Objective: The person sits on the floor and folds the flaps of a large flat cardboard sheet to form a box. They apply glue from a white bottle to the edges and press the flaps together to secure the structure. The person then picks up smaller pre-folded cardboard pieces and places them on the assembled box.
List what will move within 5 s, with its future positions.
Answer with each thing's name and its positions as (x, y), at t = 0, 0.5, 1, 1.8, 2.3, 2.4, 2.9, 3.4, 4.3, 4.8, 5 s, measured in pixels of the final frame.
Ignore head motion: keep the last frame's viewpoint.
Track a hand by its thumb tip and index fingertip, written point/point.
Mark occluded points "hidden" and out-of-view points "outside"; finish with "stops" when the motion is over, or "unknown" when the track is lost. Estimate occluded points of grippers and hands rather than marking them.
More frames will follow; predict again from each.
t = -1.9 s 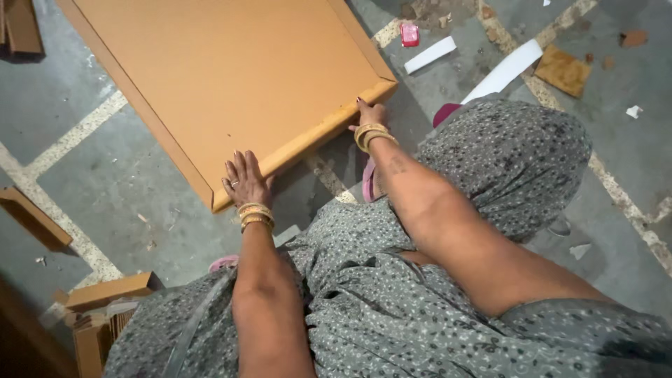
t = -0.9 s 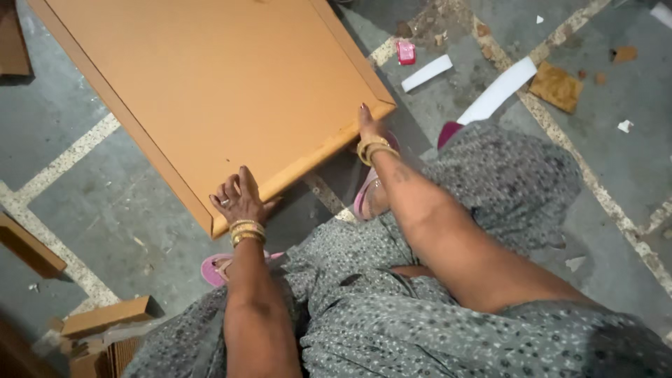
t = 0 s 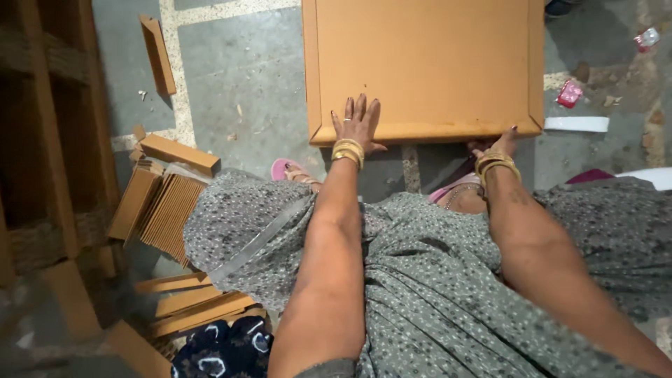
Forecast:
large flat cardboard sheet: (425, 55) (411, 47) (403, 14) (402, 12) (410, 24) (409, 24) outside outside (402, 27) (409, 33) (407, 31)
left hand: (385, 149)/(375, 97) (318, 109)/(294, 112) (316, 104)/(302, 114) (373, 137)/(368, 96) (385, 155)/(381, 105) (386, 150)/(381, 100) (441, 130)/(430, 80) (437, 128)/(428, 78) (436, 137)/(426, 84) (441, 136)/(426, 88) (414, 112)/(397, 80)
right hand: (522, 117)/(503, 121) (472, 96)/(491, 82) (445, 110)/(470, 85) (444, 146)/(453, 93) (465, 152)/(457, 110) (467, 146)/(456, 103) (479, 134)/(467, 110) (516, 139)/(527, 104) (458, 97)/(476, 69) (457, 98)/(472, 72) (430, 98)/(450, 73)

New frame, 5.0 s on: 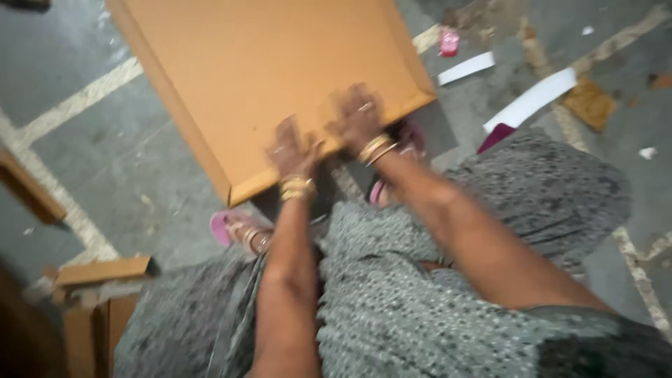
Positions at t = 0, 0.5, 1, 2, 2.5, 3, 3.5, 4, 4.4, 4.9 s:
large flat cardboard sheet: (273, 71) (263, 53) (294, 76) (300, 76) (302, 67) (282, 70) (279, 68) (279, 75) (299, 77) (296, 73)
left hand: (322, 140)/(290, 118) (295, 158)/(264, 141) (235, 171)/(242, 180) (254, 164)/(257, 172) (262, 166)/(252, 173) (254, 166)/(259, 167) (256, 165)/(261, 167) (252, 166)/(256, 168) (256, 165)/(264, 160) (253, 169)/(262, 167)
right hand: (329, 125)/(335, 94) (318, 153)/(318, 123) (421, 71)/(441, 87) (390, 96)/(395, 99) (391, 101)/(394, 100) (327, 156)/(345, 120) (378, 122)/(395, 89) (338, 155)/(340, 122) (277, 198)/(265, 168) (337, 128)/(349, 92)

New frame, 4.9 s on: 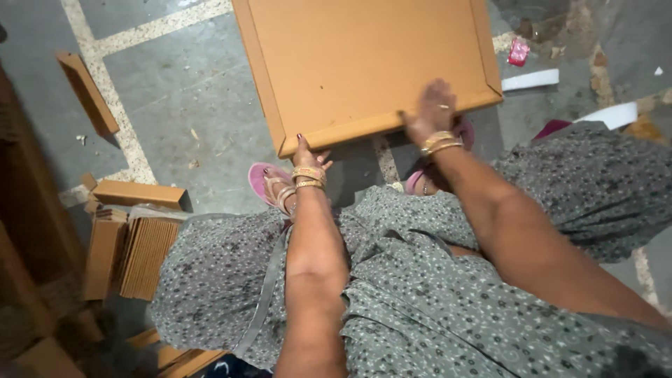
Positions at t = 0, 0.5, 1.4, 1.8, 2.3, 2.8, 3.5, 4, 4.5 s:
large flat cardboard sheet: (368, 55) (331, 42) (331, 30) (331, 39) (341, 41) (341, 48) (334, 36) (329, 33) (328, 46)
left hand: (299, 136)/(305, 139) (281, 138)/(292, 147) (277, 141)/(288, 140) (278, 144)/(285, 146) (253, 142)/(244, 159) (251, 150)/(243, 171) (271, 144)/(280, 166) (307, 131)/(321, 144) (305, 136)/(316, 139)
right hand: (392, 116)/(414, 84) (376, 128)/(383, 96) (331, 144)/(324, 112) (479, 75)/(502, 62) (523, 95)/(505, 104) (526, 93)/(509, 104) (477, 102)/(465, 117) (445, 102)/(434, 119) (441, 110)/(433, 119)

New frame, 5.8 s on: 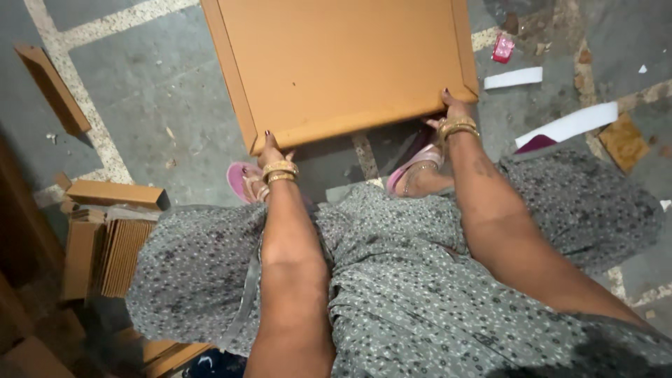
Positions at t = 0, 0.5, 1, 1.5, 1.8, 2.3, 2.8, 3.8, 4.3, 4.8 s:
large flat cardboard sheet: (341, 55) (338, 58) (352, 59) (353, 61) (344, 63) (338, 59) (339, 58) (312, 17) (309, 33) (332, 52)
left hand: (268, 131)/(270, 139) (254, 130)/(249, 134) (273, 137)/(254, 137) (272, 139)/(262, 136) (269, 139)/(255, 140) (270, 128)/(243, 126) (274, 131)/(243, 124) (266, 129)/(271, 132) (296, 127)/(297, 132) (283, 129)/(285, 133)
right hand: (443, 89)/(442, 87) (444, 80)/(472, 81) (452, 84)/(472, 80) (452, 86)/(465, 82) (446, 83)/(460, 81) (433, 86)/(466, 77) (435, 90)/(460, 85) (431, 94)/(432, 103) (393, 104)/(394, 104) (403, 97)/(402, 97)

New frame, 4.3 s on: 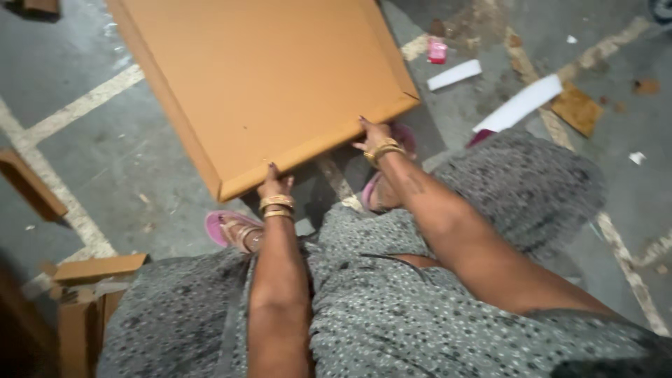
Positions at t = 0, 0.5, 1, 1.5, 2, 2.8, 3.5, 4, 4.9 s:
large flat cardboard sheet: (262, 71) (288, 84) (291, 75) (292, 76) (284, 74) (279, 72) (258, 59) (237, 58) (286, 78)
left hand: (271, 163)/(274, 165) (260, 166)/(263, 169) (244, 174)/(245, 179) (280, 154)/(285, 158) (251, 167)/(245, 199) (238, 159)/(208, 155) (224, 162)/(201, 158) (217, 161)/(188, 164) (259, 133)/(223, 132)
right hand: (359, 118)/(361, 117) (367, 110)/(367, 109) (399, 98)/(397, 96) (354, 116)/(355, 109) (380, 104)/(388, 104) (259, 161)/(246, 130) (311, 105)/(329, 62) (359, 92)/(373, 59) (382, 69)/(404, 50)

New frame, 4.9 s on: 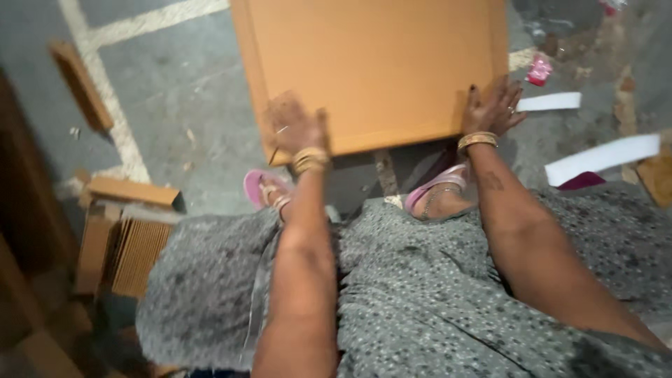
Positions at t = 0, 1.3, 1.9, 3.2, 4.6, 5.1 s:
large flat cardboard sheet: (373, 63) (388, 48) (379, 49) (358, 54) (352, 25) (358, 44)
left hand: (325, 111)/(290, 97) (364, 142)/(379, 112) (301, 136)/(268, 115) (338, 128)/(338, 129) (324, 120)/(327, 123) (277, 131)/(289, 139)
right hand: (473, 87)/(505, 74) (404, 151)/(390, 107) (446, 136)/(469, 103) (417, 116)/(416, 111) (432, 107)/(430, 105) (483, 108)/(475, 117)

